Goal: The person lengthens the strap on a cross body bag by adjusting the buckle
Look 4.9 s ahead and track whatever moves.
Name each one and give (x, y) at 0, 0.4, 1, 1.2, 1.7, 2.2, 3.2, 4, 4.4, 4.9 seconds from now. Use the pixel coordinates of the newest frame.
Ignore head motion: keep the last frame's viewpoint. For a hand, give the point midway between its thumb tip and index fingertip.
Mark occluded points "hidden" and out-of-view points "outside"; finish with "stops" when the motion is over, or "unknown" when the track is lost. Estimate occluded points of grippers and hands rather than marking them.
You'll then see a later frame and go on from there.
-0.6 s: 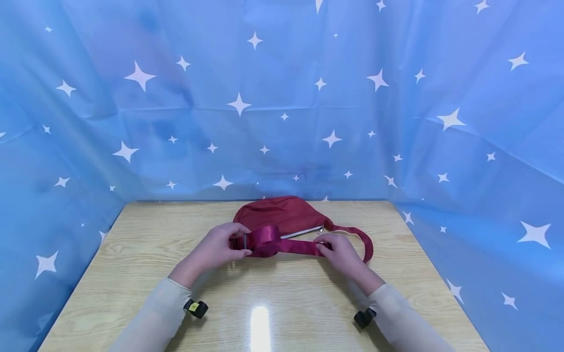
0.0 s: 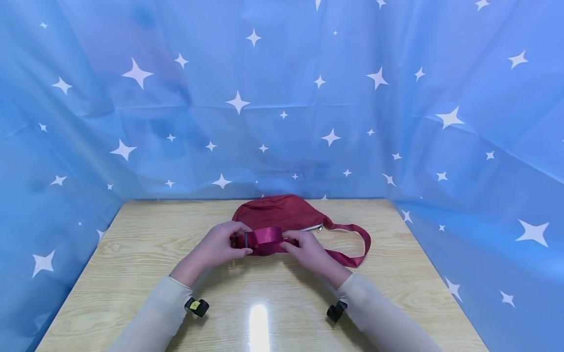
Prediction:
right hand: (287, 245) (304, 244) (275, 241) (287, 241) (277, 242) (273, 247) (292, 240) (267, 239) (271, 243) (259, 244)

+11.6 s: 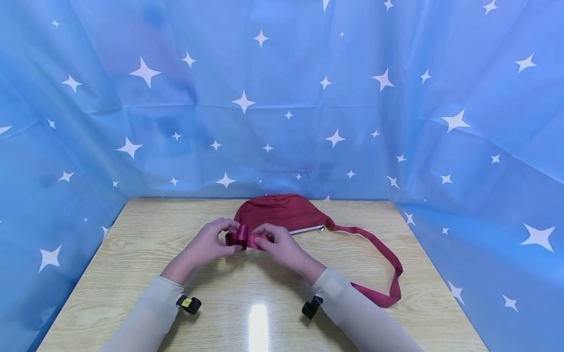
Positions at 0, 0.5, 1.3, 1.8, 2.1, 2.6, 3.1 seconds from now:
left hand: (247, 240) (243, 239) (240, 239) (243, 238) (240, 241) (228, 238) (214, 242)
right hand: (260, 238) (268, 237) (275, 242) (242, 238) (245, 240) (248, 240) (248, 248)

